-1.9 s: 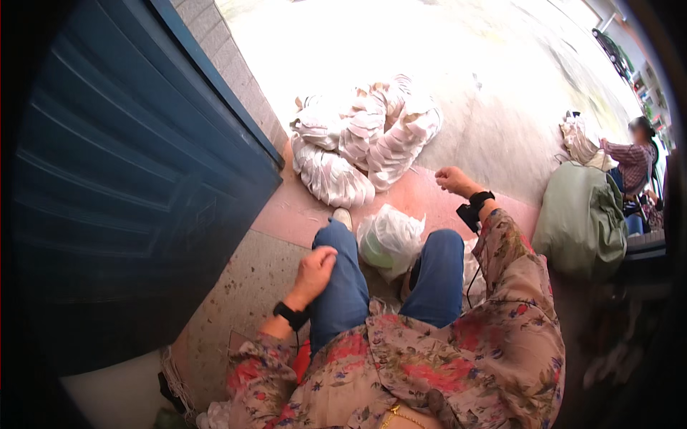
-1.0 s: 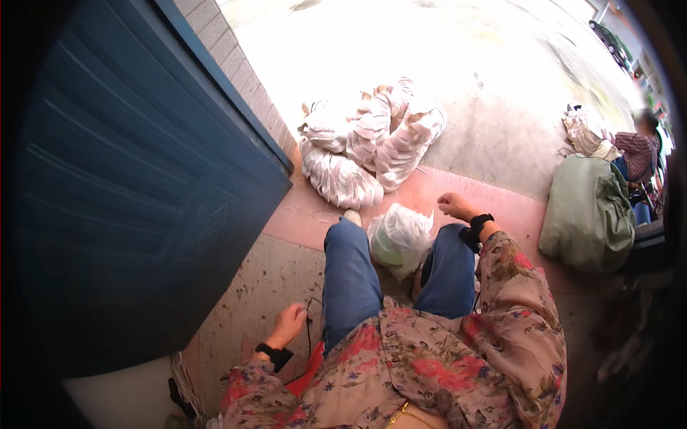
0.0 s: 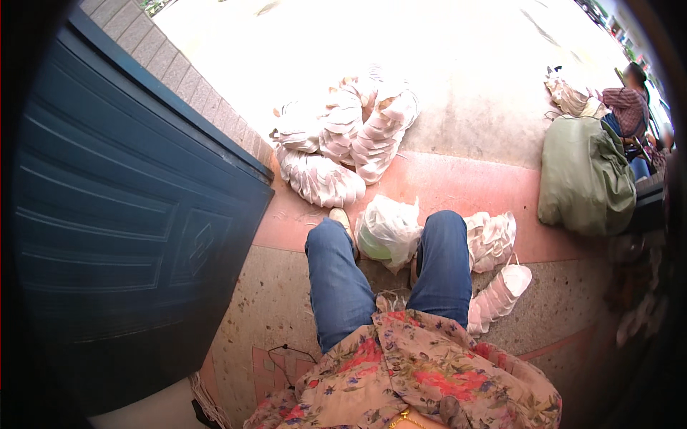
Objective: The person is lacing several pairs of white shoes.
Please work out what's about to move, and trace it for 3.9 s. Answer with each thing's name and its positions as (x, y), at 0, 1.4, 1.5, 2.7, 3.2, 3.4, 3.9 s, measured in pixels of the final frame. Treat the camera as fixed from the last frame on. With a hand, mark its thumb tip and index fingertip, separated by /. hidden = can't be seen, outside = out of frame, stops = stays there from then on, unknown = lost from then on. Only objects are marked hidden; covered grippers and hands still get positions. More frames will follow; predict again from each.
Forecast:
bundle of nested white shoe uppers: (383, 136) (383, 136) (383, 136) (387, 129) (384, 129) (389, 130) (388, 164)
left hand: (306, 377)/(307, 375) (295, 345)/(298, 346) (296, 343)/(298, 343) (338, 261)/(336, 255) (339, 256)/(331, 252) (339, 257)/(333, 253) (341, 249)/(334, 244)
right hand: (462, 325)/(463, 323) (467, 311)/(461, 306) (469, 310)/(462, 305) (388, 130)/(386, 127) (382, 130)/(382, 128) (392, 126)/(395, 126) (409, 146)/(403, 140)

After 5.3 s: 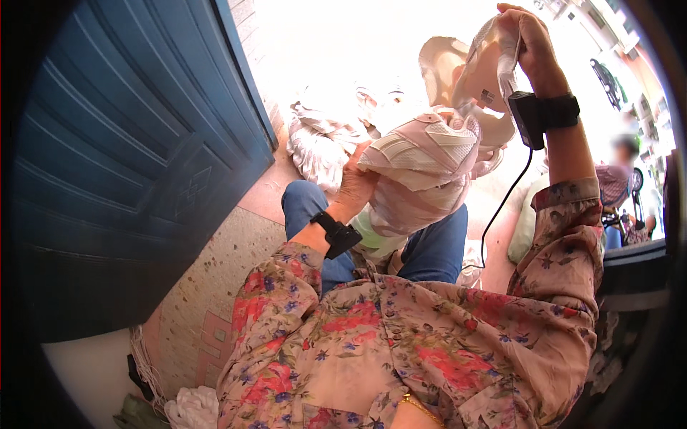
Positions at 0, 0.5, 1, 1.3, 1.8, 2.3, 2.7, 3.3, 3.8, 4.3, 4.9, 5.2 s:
bundle of nested white shoe uppers: (435, 156) (367, 142) (344, 178) (340, 181) (354, 147) (349, 146) (353, 140) (359, 141) (374, 146) (379, 155) stops
white shoelace: hidden hidden hidden hidden hidden hidden hidden hidden (373, 167) (378, 191) (373, 215) (369, 193)
left hand: (384, 162)/(379, 142) (343, 153)/(353, 149) (287, 132)/(293, 126) (285, 136)/(290, 130) (351, 63)/(349, 63) (345, 178)/(326, 157) (333, 130)/(332, 127) (355, 128)/(358, 119) (363, 148)/(364, 153) (377, 178)/(379, 187) (375, 204)/(375, 209) (364, 198)/(364, 205)
right hand: (518, 28)/(514, 18) (307, 38)/(302, 28) (386, 190)/(387, 195) (369, 202)/(371, 201) (384, 144)/(372, 146) (370, 120)/(366, 121) (374, 140)/(362, 154) (356, 170)/(354, 178) (379, 166)/(375, 169) (380, 196)/(380, 209) (373, 232)/(371, 242) (388, 199)/(385, 198)

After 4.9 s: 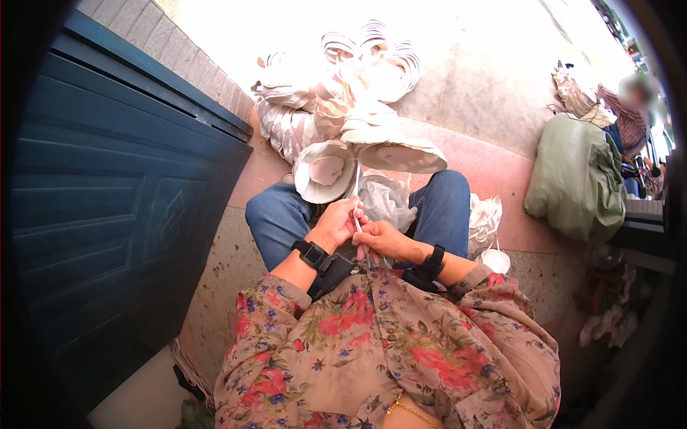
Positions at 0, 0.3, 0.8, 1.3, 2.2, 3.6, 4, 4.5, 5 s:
bundle of nested white shoe uppers: (356, 137) (354, 136) (350, 130) (335, 127) (418, 208) (394, 180) stops
white and pink shoe upper: (401, 157) (401, 157) (396, 155) (407, 100) (488, 248) (461, 247) stops
white shoelace: (356, 214) (348, 188) (343, 173) (296, 108) (371, 195) (393, 248) (403, 287) (369, 267) (375, 257)
left hand: (358, 197)/(359, 203) (342, 195)/(344, 205) (334, 179)/(335, 190) (262, 147)/(286, 146) (276, 142)/(292, 145) (363, 228)/(364, 233) (362, 274)/(363, 271) (352, 286)/(355, 280) (375, 264)/(372, 255)
right hand: (357, 239)/(357, 248) (373, 186)/(370, 183) (358, 169)/(357, 163) (347, 94)/(347, 105) (412, 230)/(401, 231) (447, 268)/(435, 259) (460, 333)/(444, 322) (375, 252)/(362, 257) (369, 249)/(355, 248)

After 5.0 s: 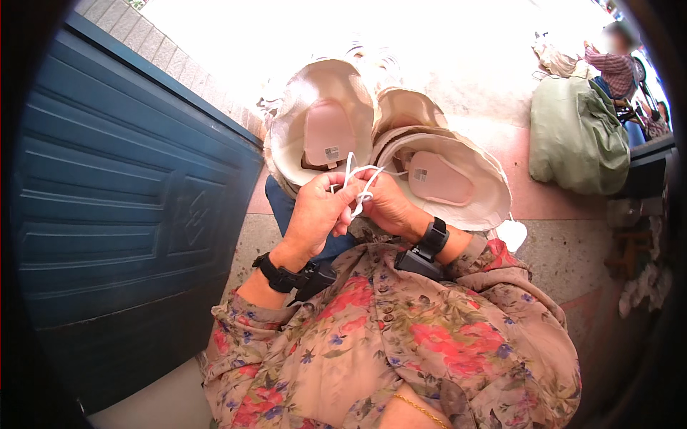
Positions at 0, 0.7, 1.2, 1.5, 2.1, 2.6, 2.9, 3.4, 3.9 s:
white shoelace: (357, 184) (344, 166) (331, 168) (339, 171) (337, 186) (333, 192) (332, 191) (348, 209) (355, 209)
left hand: (355, 184)/(356, 185) (337, 181)/(339, 181) (312, 190)/(318, 182) (326, 188)/(328, 181) (329, 208)/(329, 196) (326, 210)/(329, 202) (325, 209)/(324, 200) (339, 221)/(338, 217) (333, 213)/(337, 211)
right hand: (351, 176)/(341, 182) (352, 192)/(353, 193) (329, 190)/(326, 194) (343, 182)/(325, 182) (339, 201)/(329, 214) (327, 225)/(326, 230) (332, 214)/(324, 217) (352, 230)/(341, 226) (341, 209)/(342, 199)

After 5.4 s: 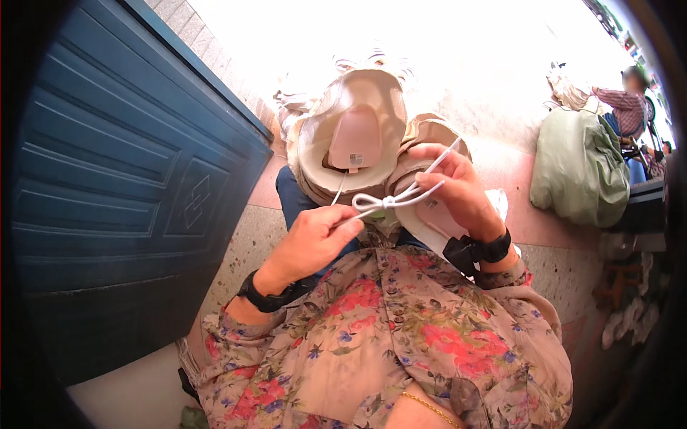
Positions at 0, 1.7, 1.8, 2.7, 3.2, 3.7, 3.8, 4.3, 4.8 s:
bundle of nested white shoe uppers: (365, 139) (365, 139) (365, 139) (355, 125) (344, 77) (314, 150) (307, 158) (290, 187) (290, 187)
white and pink shoe upper: (449, 209) (469, 133) (494, 142) (484, 123) (447, 60) (402, 158) (400, 162) (388, 173) (393, 167)
white shoelace: (388, 202) (456, 243) (407, 167) (384, 116) (367, 14) (342, 159) (347, 169) (344, 192) (351, 189)
left hand: (356, 223)/(356, 215) (423, 148)/(415, 146) (365, 162)/(364, 152) (357, 126)/(355, 134) outside/(314, 7) (319, 153)/(309, 153) (331, 174)/(319, 176) (341, 198)/(332, 206) (351, 194)/(342, 200)
right hand: (423, 173)/(415, 150) (435, 195)/(445, 179) (468, 184)/(469, 182) (505, 125)/(494, 131) (490, 46)/(478, 42) (433, 156)/(420, 148) (431, 160)/(419, 152) (405, 170)/(398, 167) (413, 166)/(406, 159)

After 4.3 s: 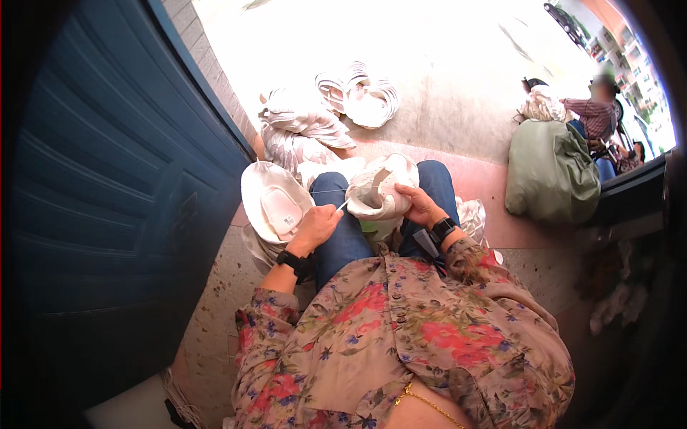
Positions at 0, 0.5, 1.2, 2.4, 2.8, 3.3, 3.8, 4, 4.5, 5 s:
white shoelace: (342, 206) (347, 204) (356, 205) (357, 217) (349, 219) (364, 214) (370, 215) (369, 209) (367, 209) (335, 223)
left hand: (340, 212)/(330, 221) (348, 208)/(339, 215) (357, 208)/(347, 207) (339, 204)/(339, 198) (328, 211)/(329, 202) (362, 211)/(359, 210) (360, 223)/(359, 223) (362, 217)/(361, 217) (366, 212)/(364, 210) (372, 208)/(380, 212)
right hand: (398, 183)/(389, 181) (405, 179)/(397, 174) (392, 189)/(385, 185) (390, 198)/(384, 186) (384, 203)/(382, 200) (387, 210)/(385, 206) (393, 214)/(385, 209) (393, 206)/(387, 200) (421, 222)/(417, 215) (435, 262)/(433, 256)

